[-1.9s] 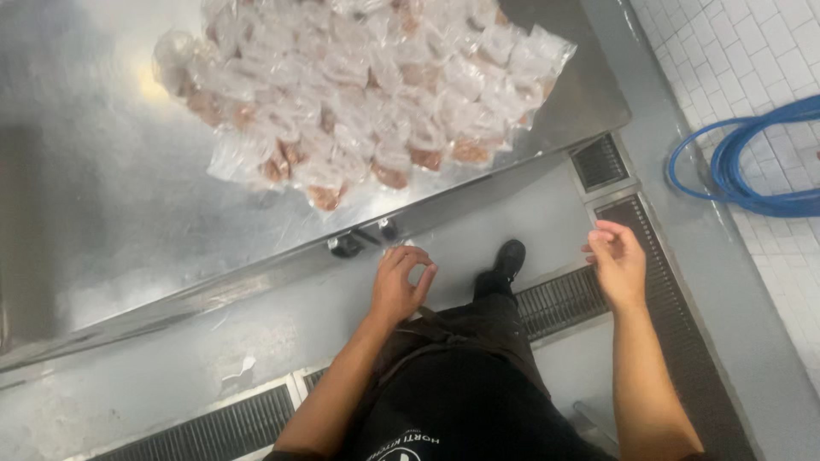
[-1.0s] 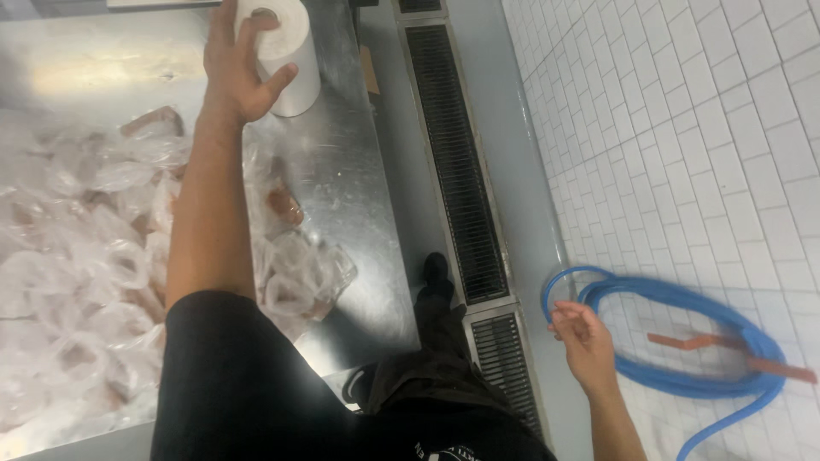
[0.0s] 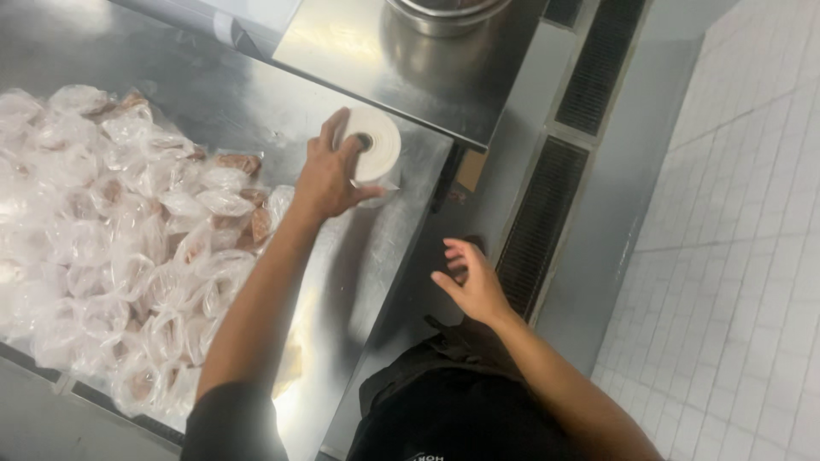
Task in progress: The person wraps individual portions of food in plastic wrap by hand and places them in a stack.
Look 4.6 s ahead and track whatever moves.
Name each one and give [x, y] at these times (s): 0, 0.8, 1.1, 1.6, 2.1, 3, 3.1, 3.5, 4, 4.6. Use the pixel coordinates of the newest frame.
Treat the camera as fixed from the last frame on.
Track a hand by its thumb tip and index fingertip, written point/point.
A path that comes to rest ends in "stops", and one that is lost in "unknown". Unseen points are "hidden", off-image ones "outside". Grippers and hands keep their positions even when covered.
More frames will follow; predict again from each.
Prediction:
white roll of plastic bags: [369, 147] [406, 36] [412, 24] [414, 8] [434, 31] [430, 30] [433, 28] outside stops
nested steel bowls holding a red-printed wrapper: [446, 10] outside outside outside stops
empty translucent plastic bag: hidden hidden hidden [460, 2] [544, 39] [515, 35] [545, 51] [525, 13] [460, 59] [459, 60]
brown food portion in clear plastic: hidden hidden hidden hidden hidden [296, 197] [296, 197] [296, 197] [296, 197] [278, 192]
left hand: [379, 194]/[361, 150] [435, 77]/[399, 47] [438, 63]/[403, 29] [439, 28]/[407, 22] [460, 56]/[430, 32] [446, 54]/[433, 25] [449, 48]/[430, 24] outside [401, 75]/[392, 75] [281, 202]/[272, 198]
right hand: [435, 276]/[447, 243] [483, 17]/[461, 38] outside/[446, 1] [449, 36]/[446, 34] [598, 21]/[590, 25] [518, 34]/[521, 39] [553, 38]/[556, 41] [523, 10]/[520, 9] [496, 74]/[496, 70] [379, 142]/[355, 115]

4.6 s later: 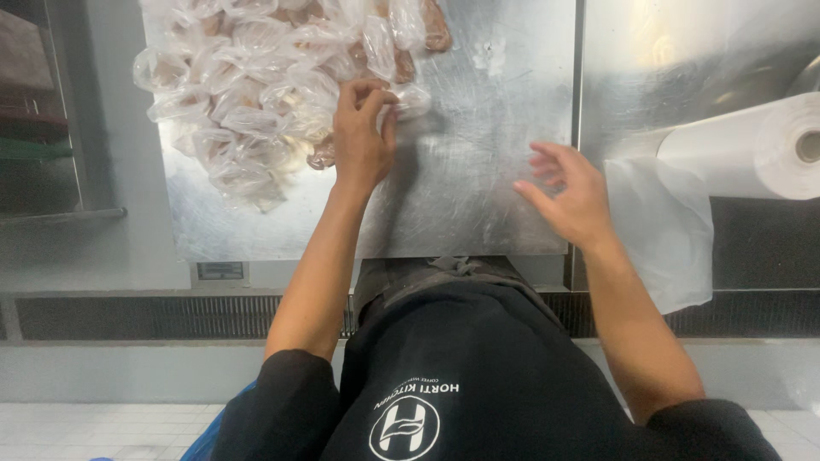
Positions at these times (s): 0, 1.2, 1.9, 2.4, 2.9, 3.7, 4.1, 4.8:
brown food portion in clear plastic: [405, 100] [450, 183] [477, 167] [477, 169] [474, 164] [479, 131] [481, 123] [485, 97]
left hand: [395, 111]/[395, 100] [451, 172]/[451, 182] [470, 154]/[479, 159] [468, 155]/[464, 150] [459, 178]/[473, 162] [464, 135]/[463, 126] [466, 133]/[470, 118] [469, 107]/[466, 99]
right hand: [516, 184]/[536, 141] [546, 100]/[552, 79] [658, 45]/[664, 22] [488, 164]/[492, 152] [489, 173]/[488, 158] [492, 141]/[496, 130] [492, 138]/[498, 125] [490, 114]/[498, 99]

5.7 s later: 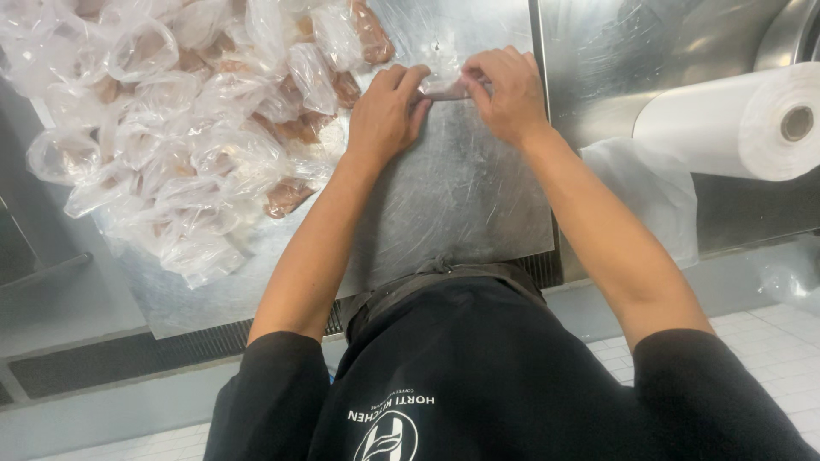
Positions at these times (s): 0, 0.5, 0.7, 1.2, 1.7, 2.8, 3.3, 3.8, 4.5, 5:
brown food portion in clear plastic: [443, 88] [446, 88] [447, 86] [577, 31] [579, 44] stops
brown food portion in clear plastic: [369, 35] [369, 35] [369, 35] [371, 35] [440, 158] [431, 184] [460, 166] [459, 186] [426, 173] [431, 184]
left hand: [428, 102]/[425, 79] [425, 86]/[424, 65] [429, 80]/[426, 75] [379, 74]/[353, 23] [444, 147]/[435, 115] [433, 176]/[431, 175] [453, 169]/[452, 165] [470, 190]/[468, 184] [447, 175]/[439, 174] [412, 158]/[385, 144]
right hand: [459, 87]/[465, 78] [460, 84]/[460, 75] [447, 98]/[454, 76] [580, 51]/[592, 31] [450, 162]/[454, 125] outside/[809, 25] [490, 176]/[492, 160] [486, 199]/[485, 167] [476, 195]/[470, 177] [466, 182]/[483, 146]

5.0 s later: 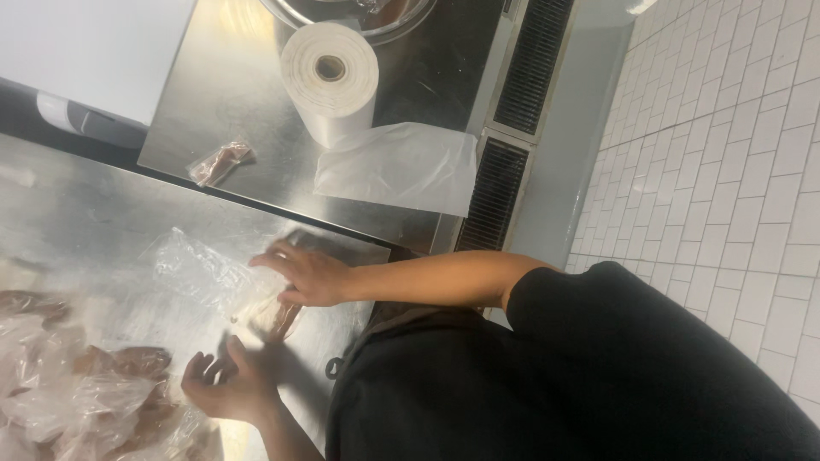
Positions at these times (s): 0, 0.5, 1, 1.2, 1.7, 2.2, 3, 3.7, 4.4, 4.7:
brown food portion in clear plastic: [282, 318] [270, 304] [256, 306] [251, 296] [235, 293] [232, 293] [219, 285] [211, 272] [227, 200] [227, 200]
brown food portion in clear plastic: [138, 361] [138, 361] [138, 361] [138, 361] [138, 361] [138, 361] [138, 361] [138, 361] [173, 353] [208, 342]
left hand: [229, 338]/[201, 356] [276, 316]/[267, 309] [262, 318]/[252, 311] [247, 307]/[240, 303] [235, 303]/[226, 302] [238, 308]/[220, 299] [223, 290]/[209, 290] [209, 289]/[180, 290] [165, 363]/[156, 353] [219, 365]/[194, 353]
right hand: [283, 299]/[260, 272] [281, 301]/[275, 286] [279, 295]/[264, 288] [260, 283]/[256, 275] [247, 281]/[233, 273] [250, 281]/[241, 274] [242, 277]/[233, 270] [232, 260]/[223, 250] [237, 331]/[166, 278] [189, 370]/[178, 343]

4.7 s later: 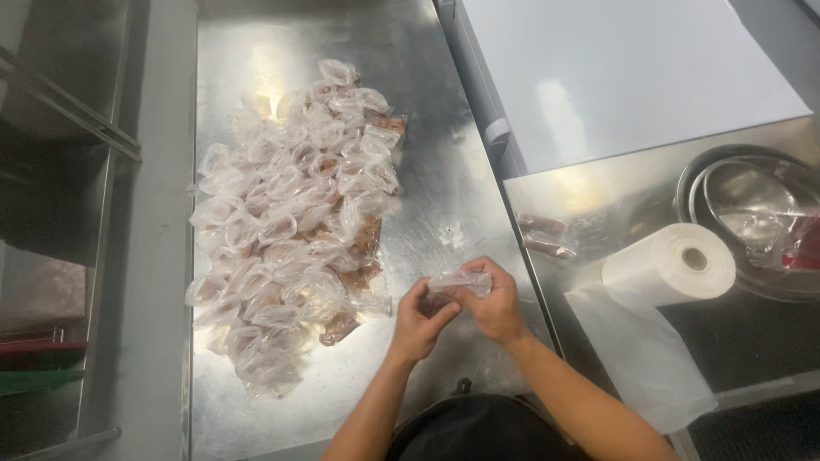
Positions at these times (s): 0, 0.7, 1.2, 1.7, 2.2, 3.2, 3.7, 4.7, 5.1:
brown food portion in clear plastic: [451, 287] [456, 339] [469, 282] [464, 291] [467, 301] [462, 308] [459, 298] [459, 286] [458, 283]
left hand: [460, 304]/[454, 284] [459, 330]/[457, 335] [456, 275]/[459, 268] [458, 280]/[459, 274] [466, 286]/[460, 281] [451, 310]/[450, 305] [450, 306]/[451, 299] [456, 301]/[451, 285] [454, 285]/[448, 281]
right hand: [445, 287]/[454, 271] [515, 277]/[518, 248] [478, 282]/[481, 276] [481, 289]/[480, 272] [470, 295]/[466, 285] [474, 308]/[471, 298] [470, 308]/[471, 295] [468, 294]/[470, 284] [469, 292]/[470, 280]

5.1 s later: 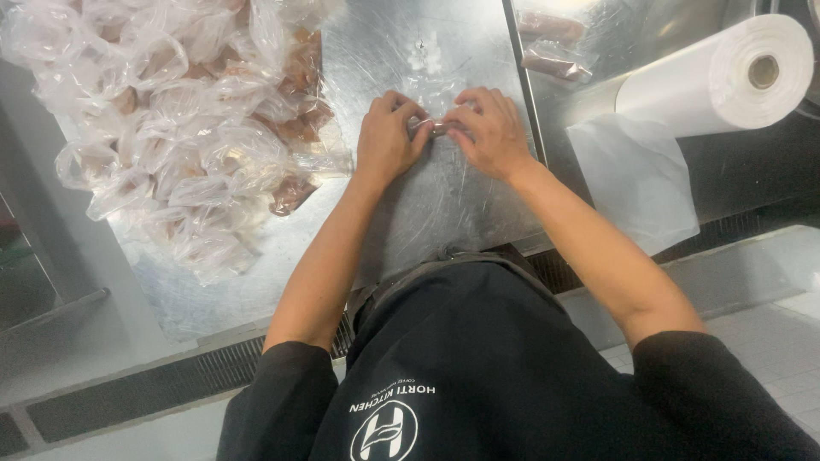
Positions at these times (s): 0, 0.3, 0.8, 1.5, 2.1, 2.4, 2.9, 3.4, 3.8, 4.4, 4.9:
brown food portion in clear plastic: [436, 127] [438, 126] [440, 114] [552, 60] [560, 76] [560, 76] [560, 76] hidden hidden hidden hidden
brown food portion in clear plastic: hidden hidden hidden [300, 87] [386, 146] [434, 132] [450, 147] [437, 165] [404, 123] [403, 152] [392, 154]
left hand: [429, 126]/[421, 121] [430, 143]/[423, 120] [426, 104]/[415, 92] [330, 102]/[291, 81] [394, 107]/[382, 94] [406, 132]/[376, 81] [445, 137]/[449, 132] [441, 151]/[440, 101] [445, 138]/[436, 107] [437, 149]/[424, 147] [414, 126]/[417, 127]
right hand: [449, 135]/[450, 119] [446, 143]/[450, 120] [447, 106]/[451, 98] [568, 49]/[576, 35] [413, 169]/[415, 119] [452, 113]/[450, 93] [487, 114]/[490, 97] [466, 103]/[478, 70] [506, 92]/[536, 76] [490, 128]/[512, 119] [555, 142]/[564, 39]

